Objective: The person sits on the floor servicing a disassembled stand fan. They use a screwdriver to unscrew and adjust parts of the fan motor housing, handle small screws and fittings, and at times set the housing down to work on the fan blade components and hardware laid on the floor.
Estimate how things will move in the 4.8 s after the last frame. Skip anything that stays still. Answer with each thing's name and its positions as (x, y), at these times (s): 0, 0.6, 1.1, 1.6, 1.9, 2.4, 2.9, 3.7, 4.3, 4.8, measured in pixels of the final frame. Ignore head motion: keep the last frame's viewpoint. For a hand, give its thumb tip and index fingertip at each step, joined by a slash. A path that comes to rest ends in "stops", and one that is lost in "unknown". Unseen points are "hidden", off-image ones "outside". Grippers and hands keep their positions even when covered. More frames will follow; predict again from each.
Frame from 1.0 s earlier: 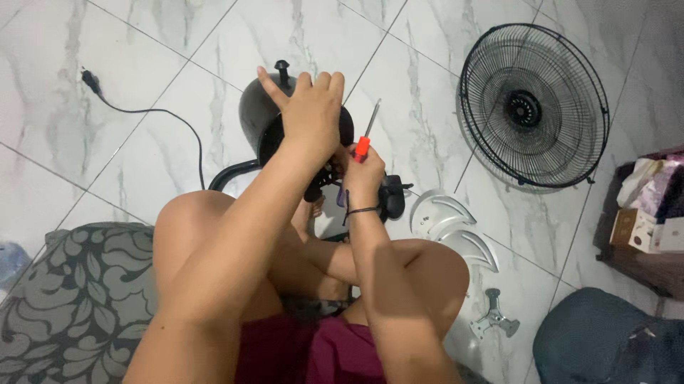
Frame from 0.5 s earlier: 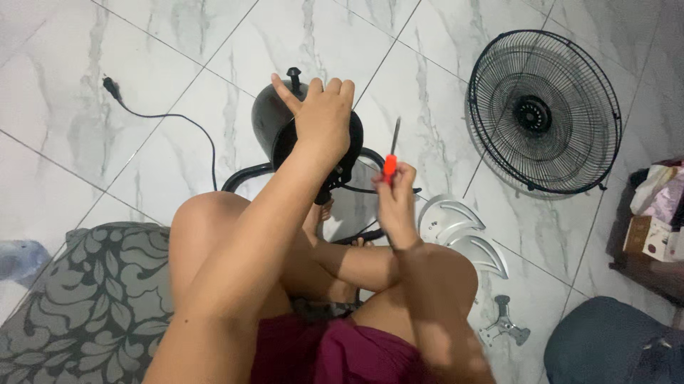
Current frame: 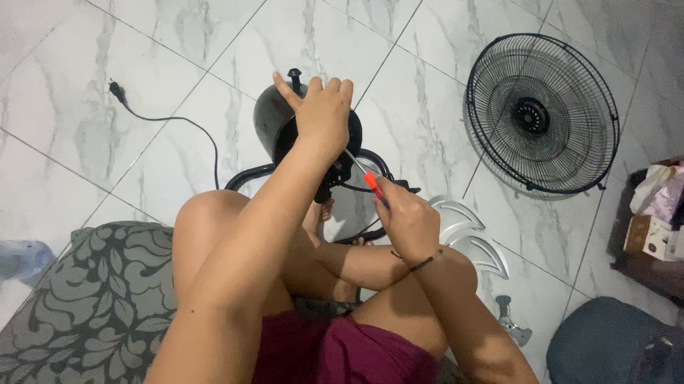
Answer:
orange and purple screwdriver: (372, 181) (373, 175) (376, 168) (385, 171) (385, 169) (391, 172) (397, 165) (398, 160) (408, 165) (410, 184)
left hand: (328, 113)/(341, 100) (330, 112)/(343, 101) (337, 113)/(348, 107) (353, 102)/(359, 110) (356, 103)/(362, 109) (343, 80)/(348, 57) (384, 166)/(396, 163) (394, 157)/(402, 160) (397, 165)/(407, 158) (402, 180)/(413, 182)
right hand: (376, 200)/(377, 179) (379, 195)/(378, 175) (390, 190)/(382, 172) (387, 186)/(386, 171) (397, 192)/(388, 167) (400, 165)/(390, 169) (413, 160)/(393, 166) (415, 190)/(408, 170) (425, 183)/(438, 164) (429, 209)/(426, 191)

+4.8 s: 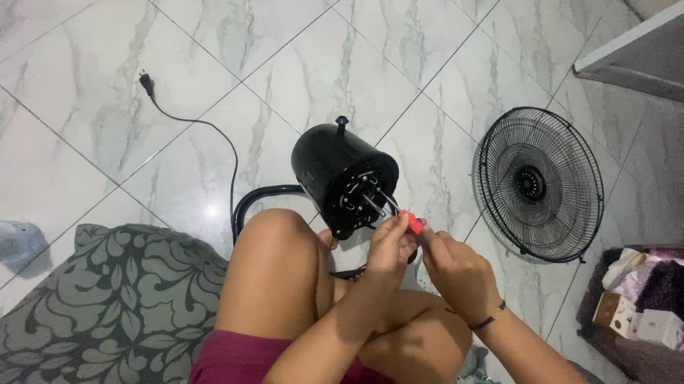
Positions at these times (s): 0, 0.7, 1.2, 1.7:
orange and purple screwdriver: (411, 222) (425, 231) (440, 240) (439, 243)
black fan motor housing: (344, 175) (349, 179) (353, 181) (356, 183)
left hand: (403, 215)/(412, 219) (413, 155)/(408, 171) (422, 158)/(416, 176) (426, 163)/(419, 180)
right hand: (427, 250)/(428, 233) (441, 260)/(440, 234) (464, 263)/(461, 259) (447, 266)/(460, 249)

